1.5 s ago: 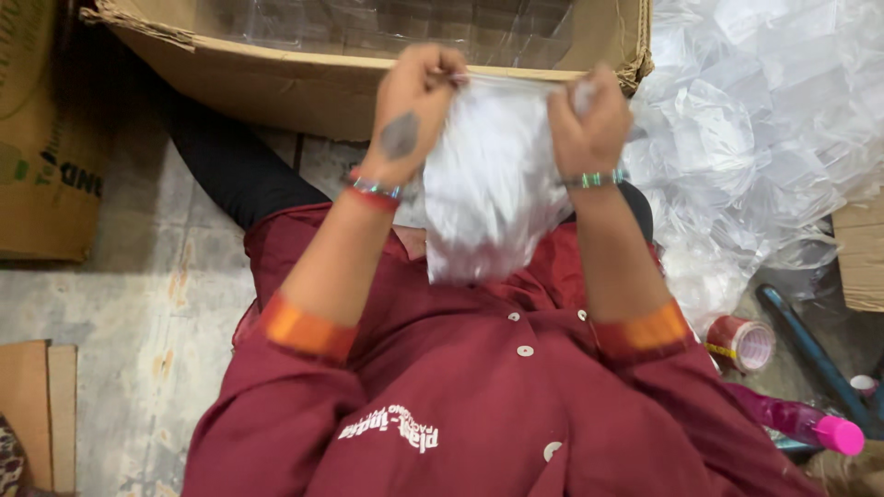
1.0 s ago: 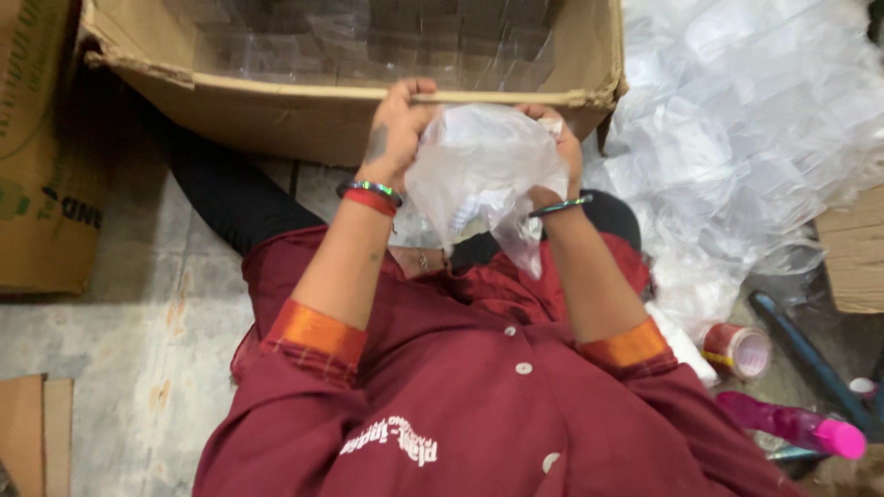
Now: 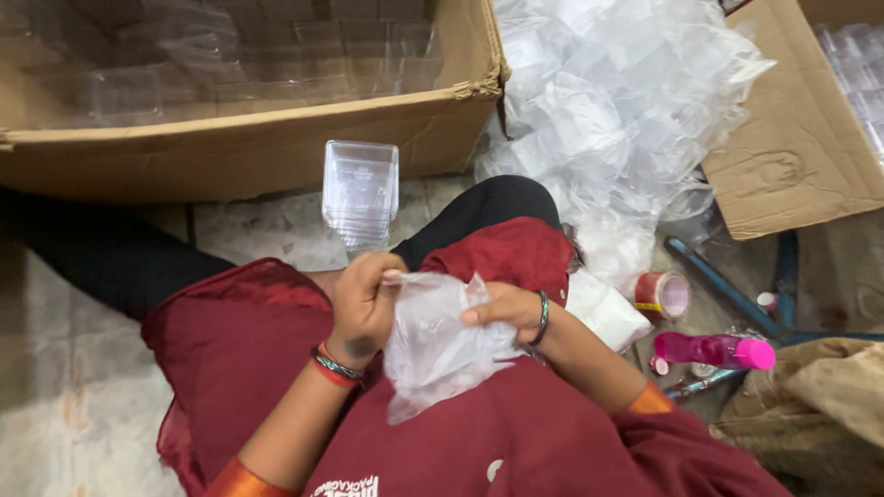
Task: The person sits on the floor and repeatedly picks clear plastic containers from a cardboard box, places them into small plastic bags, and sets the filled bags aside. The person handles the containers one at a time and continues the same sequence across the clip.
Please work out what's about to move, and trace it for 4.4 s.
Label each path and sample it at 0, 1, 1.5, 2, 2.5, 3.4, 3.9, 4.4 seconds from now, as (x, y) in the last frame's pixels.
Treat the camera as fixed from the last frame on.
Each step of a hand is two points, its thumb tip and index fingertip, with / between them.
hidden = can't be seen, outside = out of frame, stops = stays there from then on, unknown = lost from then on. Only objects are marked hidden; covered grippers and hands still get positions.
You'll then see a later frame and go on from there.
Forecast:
small clear plastic bag: hidden (454, 307) (444, 307) (427, 225) (411, 128) (444, 323) hidden hidden
clear plastic container: (360, 177) (360, 177) (360, 177) (360, 177) (369, 159) (438, 314) hidden hidden
left hand: (399, 269)/(398, 263) (435, 276)/(424, 245) (413, 269)/(410, 270) (324, 179)/(326, 173) (335, 141)/(327, 120) (406, 239)/(408, 237) (376, 244)/(351, 221) (441, 270)/(415, 230)
right hand: (475, 307)/(451, 301) (473, 265)/(434, 257) (454, 252)/(441, 244) (446, 184)/(445, 195) (437, 154)/(423, 136) (448, 273)/(433, 285) (623, 32)/(594, 40) (470, 217)/(429, 216)

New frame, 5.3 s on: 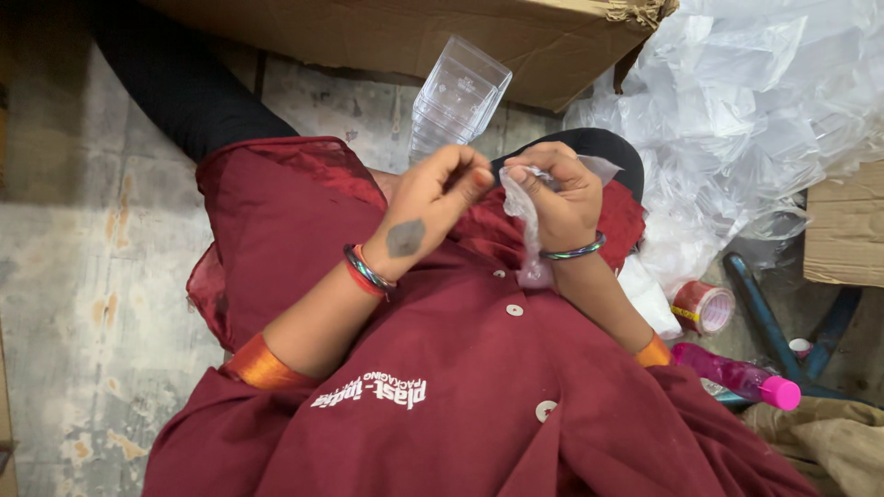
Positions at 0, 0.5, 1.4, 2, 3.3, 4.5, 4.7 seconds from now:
stack of clear plastic containers: (456, 102) (456, 102) (456, 102) (456, 102) (449, 154) (449, 177) (449, 148)
small clear plastic bag: (528, 218) (504, 219) (482, 81) (487, 83) hidden hidden hidden
small clear plastic bag: hidden hidden hidden hidden (515, 204) (519, 237) (521, 244)
clear plastic container: hidden hidden hidden hidden (455, 146) (450, 176) (451, 150)
left hand: (488, 175)/(483, 172) (495, 192)/(488, 166) (438, 46)/(429, 33) (431, 67)/(430, 58) (393, 108)/(429, 129) (440, 220)/(404, 160) (506, 249)/(487, 179)
right hand: (509, 175)/(513, 164) (508, 169)/(513, 158) (511, 73)/(520, 80) (498, 88)/(501, 71) (510, 171)/(506, 165) (509, 211)/(512, 165) (530, 243)/(515, 151)

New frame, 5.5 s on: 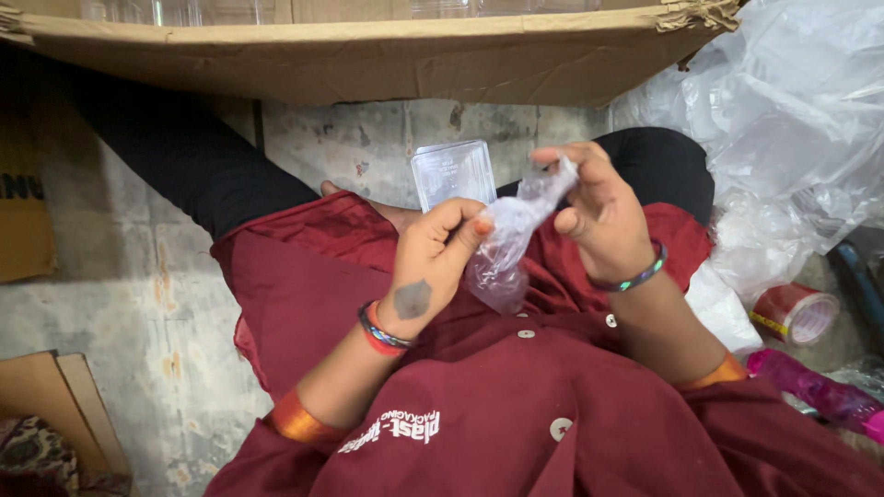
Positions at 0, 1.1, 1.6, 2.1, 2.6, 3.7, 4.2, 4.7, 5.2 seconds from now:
small clear plastic bag: (508, 237) (507, 251) (490, 236) (479, 221) (475, 228) (399, 235) (450, 212) (466, 223) (563, 263)
clear plastic container: (453, 174) (453, 174) (453, 174) (453, 174) (455, 170) (420, 208) (454, 196) (464, 207) (582, 263)
left hand: (495, 226)/(497, 229) (480, 230)/(476, 217) (409, 203)/(406, 197) (389, 163)/(399, 147) (414, 187)/(407, 147) (379, 202)/(374, 183) (402, 188)/(396, 169) (399, 182)/(404, 177) (471, 208)/(466, 183)
right hand: (554, 218)/(552, 162) (520, 216)/(513, 202) (518, 198)/(538, 203) (525, 181)/(507, 161) (527, 196)/(523, 188) (445, 181)/(436, 181) (494, 187)/(489, 179) (490, 197)/(497, 182) (601, 262)/(594, 213)

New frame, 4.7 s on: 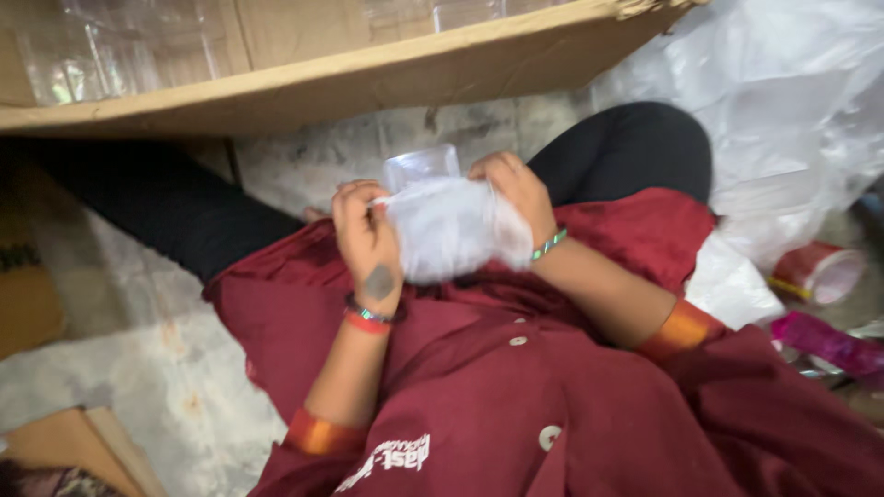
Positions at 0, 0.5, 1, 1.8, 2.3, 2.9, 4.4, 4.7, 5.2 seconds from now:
small clear plastic bag: (453, 229) (559, 259) hidden hidden hidden hidden hidden hidden hidden
clear plastic container: (442, 225) (572, 269) hidden hidden hidden hidden hidden hidden hidden
packet of plastic bags: (773, 221) (773, 221) (773, 221) (773, 221) (773, 221) (773, 221) (773, 221) (788, 213) (722, 238)
left hand: (379, 198)/(382, 192) (448, 227)/(439, 201) (397, 223)/(355, 197) (473, 200)/(442, 168) (458, 209)/(424, 177) (412, 199)/(360, 171) (491, 234)/(442, 161) (527, 244)/(500, 176) (563, 307)/(573, 295)
right hand: (475, 198)/(481, 181) (597, 255)/(585, 202) (845, 176)/(860, 183) (688, 136)/(753, 107) (659, 14)/outside (647, 97)/(713, 38) (678, 238)/(728, 234) (806, 225)/(819, 225) (762, 266)/(766, 233)

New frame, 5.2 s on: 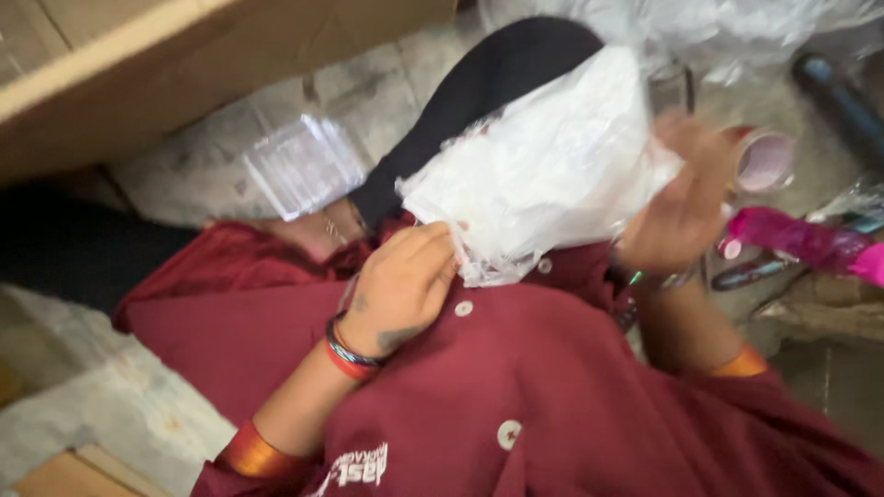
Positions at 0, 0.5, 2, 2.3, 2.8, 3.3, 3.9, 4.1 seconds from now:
packet of plastic bags: (546, 166) (540, 171) (543, 163) (571, 139) (559, 159) (712, 122) (698, 127) (698, 127)
bunch of thin plastic bags: hidden hidden hidden hidden hidden (412, 202) (567, 227) (612, 287)
wad of white plastic bags: hidden hidden hidden hidden hidden (570, 81) (418, 144) (418, 143)
left hand: (457, 266)/(464, 251) (486, 223)/(485, 188) (492, 235)/(497, 208) (481, 244)/(465, 209) (482, 269)/(482, 250) (325, 270)/(332, 229) (547, 294)/(550, 259) (537, 293)/(555, 265)
right hand: (652, 175)/(657, 134) (629, 126)/(631, 103) (626, 133)/(621, 116) (656, 115)/(659, 96) (652, 116)/(655, 99) (764, 109)/(771, 97) (492, 165)/(454, 148) (469, 152)/(452, 148)

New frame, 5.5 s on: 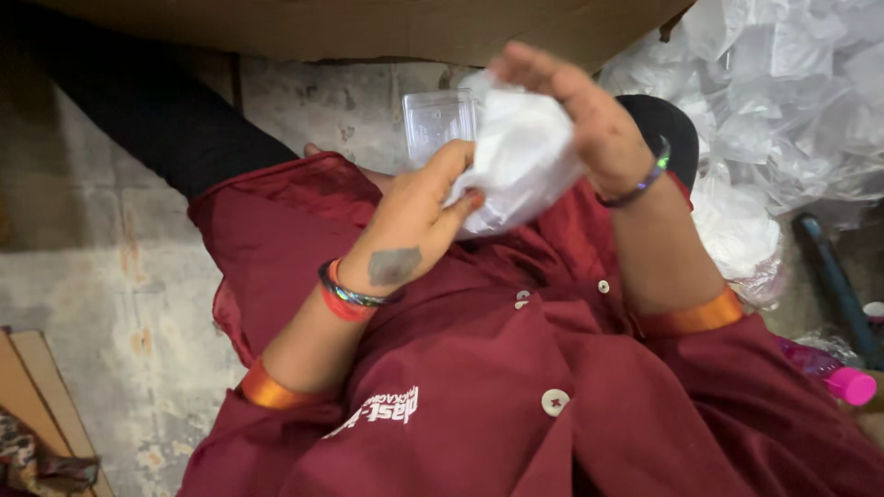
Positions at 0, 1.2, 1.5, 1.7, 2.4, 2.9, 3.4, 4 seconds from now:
bunch of thin plastic bags: (514, 155) (515, 205) (505, 214) (497, 219) (480, 231) (471, 171) (464, 209) (809, 19)
left hand: (470, 197)/(471, 160) (471, 159)/(467, 145) (468, 189)/(469, 158) (463, 174)/(456, 169) (377, 122)/(384, 132) (391, 106)/(383, 85) (356, 122)/(354, 106) (412, 135)/(381, 102)
right hand: (535, 124)/(522, 89) (564, 139)/(543, 138) (550, 137)/(518, 142) (529, 157)/(509, 134) (508, 178)/(494, 184) (479, 110)/(472, 90) (462, 138)/(462, 134) outside

